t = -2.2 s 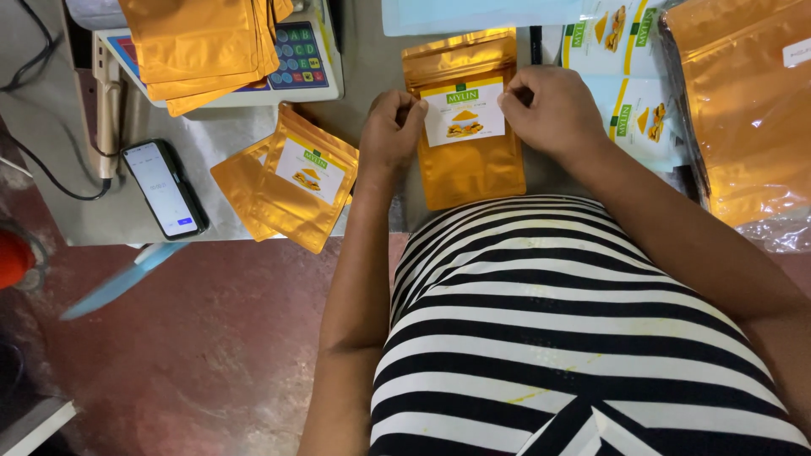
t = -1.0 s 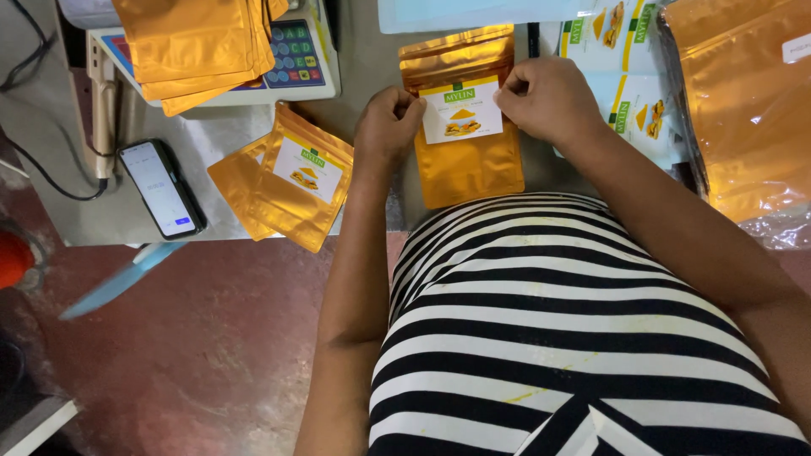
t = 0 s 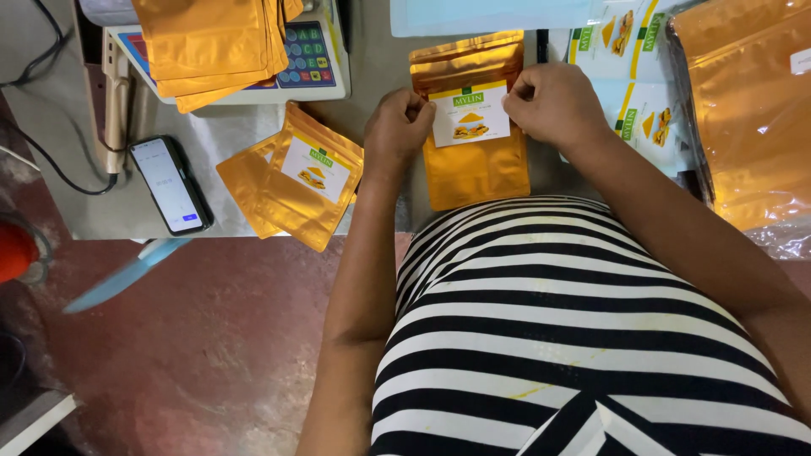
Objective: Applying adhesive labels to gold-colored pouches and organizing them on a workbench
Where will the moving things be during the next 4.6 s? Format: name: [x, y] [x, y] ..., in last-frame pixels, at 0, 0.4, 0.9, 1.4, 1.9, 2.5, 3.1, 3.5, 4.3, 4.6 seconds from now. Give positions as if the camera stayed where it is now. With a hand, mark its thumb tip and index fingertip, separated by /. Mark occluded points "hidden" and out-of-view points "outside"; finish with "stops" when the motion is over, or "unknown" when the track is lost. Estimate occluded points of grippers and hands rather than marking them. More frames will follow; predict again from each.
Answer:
left hand: [430, 107]/[420, 116] [432, 104]/[422, 114] [436, 105]/[422, 114] [437, 109]/[420, 118] [439, 124]/[432, 105] [423, 95]/[400, 99] [427, 100]/[408, 109] [426, 106]/[403, 98] [450, 106]/[401, 87] [457, 142]/[407, 85]
right hand: [511, 99]/[517, 107] [509, 97]/[512, 103] [504, 98]/[519, 111] [462, 167]/[452, 113] [462, 180]/[455, 110] [483, 191]/[468, 124] [493, 197]/[474, 127] [487, 186]/[476, 123] stops

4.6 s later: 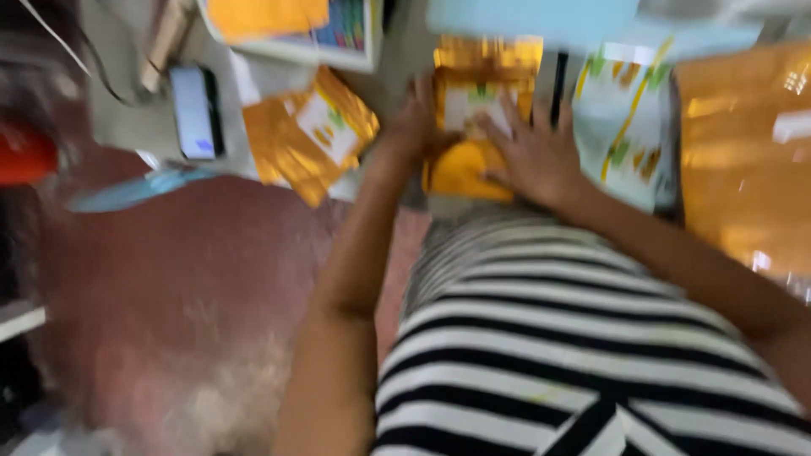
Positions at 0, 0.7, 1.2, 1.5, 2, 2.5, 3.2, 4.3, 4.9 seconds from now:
left hand: [464, 131]/[431, 67] [438, 127]/[434, 87] [453, 129]/[433, 82] [456, 130]/[433, 67] [490, 132]/[455, 61] [515, 158]/[511, 104] [524, 172]/[511, 104] [482, 205]/[445, 139] [519, 183]/[484, 103]
right hand: [483, 171]/[481, 112] [478, 179]/[477, 116] [503, 174]/[483, 141] [523, 182]/[499, 147] [521, 181]/[495, 155] [518, 181]/[509, 169] [517, 181]/[522, 172] [513, 179]/[498, 153] [509, 182]/[504, 159]

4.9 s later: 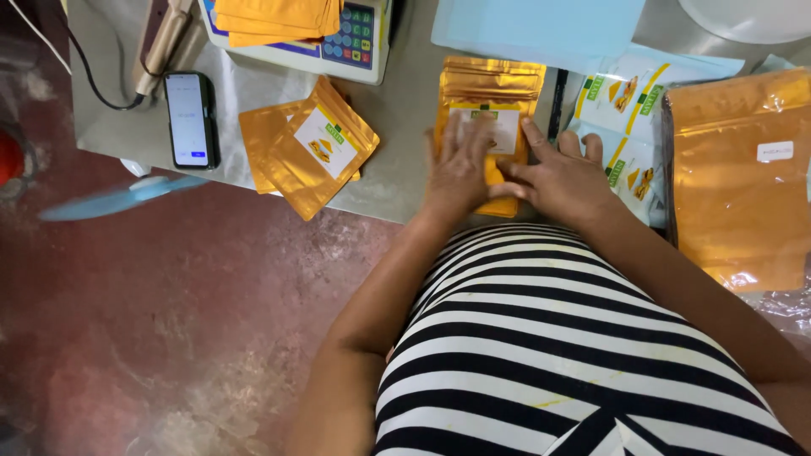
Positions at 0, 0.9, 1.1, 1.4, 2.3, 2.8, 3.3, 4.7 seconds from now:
gold foil pouch: [487, 136] [487, 136] [487, 136] [486, 134] [385, 143] [352, 155] [344, 156] [344, 156]
white printed adhesive label: [484, 129] [484, 129] [484, 129] [485, 128] [385, 131] [356, 145] stops
blue backing sheet with printed labels: [626, 137] [626, 137] [626, 137] [626, 137] [626, 137] [626, 137] [626, 137] [586, 135]
left hand: [522, 197]/[489, 119] [479, 149]/[437, 102] [446, 120]/[428, 91] [454, 124]/[437, 91] [348, 128]/[336, 117] [350, 119]/[344, 100] [548, 200]/[564, 186] [558, 190]/[548, 195]
right hand: [514, 195]/[508, 174] [520, 194]/[501, 167] [519, 193]/[502, 167] [518, 193]/[503, 168] [529, 200]/[515, 180] [597, 243]/[590, 225] [641, 254]/[636, 243] [604, 218]/[609, 214]

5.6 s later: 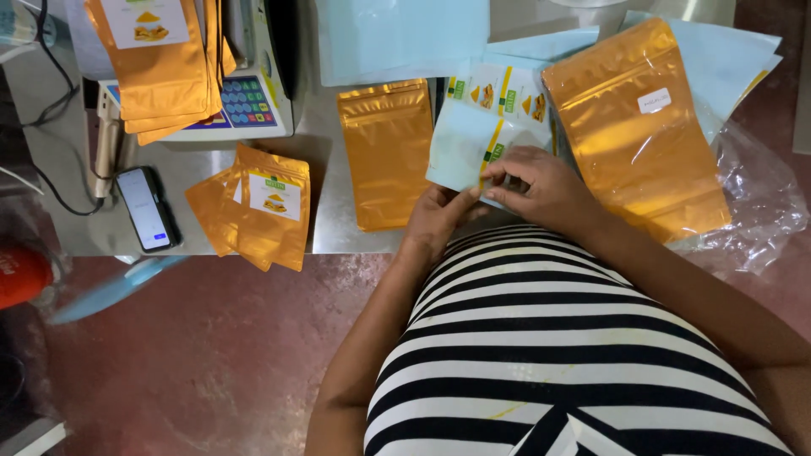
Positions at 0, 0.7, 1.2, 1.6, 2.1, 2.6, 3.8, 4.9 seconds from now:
blue backing sheet with printed labels: [494, 124] [506, 126] [502, 128] [497, 126] [497, 126] [498, 125] [489, 121] [513, 113]
left hand: [480, 187]/[478, 178] [493, 181]/[493, 177] [491, 183]/[494, 183] [504, 193]/[498, 180] [510, 191]/[500, 177] [510, 192]/[499, 174] [496, 192]/[496, 185] [507, 187]/[509, 176]
right hand: [485, 193]/[485, 179] [500, 182]/[499, 177] [502, 183]/[500, 180] [499, 184]/[496, 179] [499, 186]/[503, 183] [500, 187]/[502, 187] [508, 187]/[503, 184] [530, 181]/[528, 172]

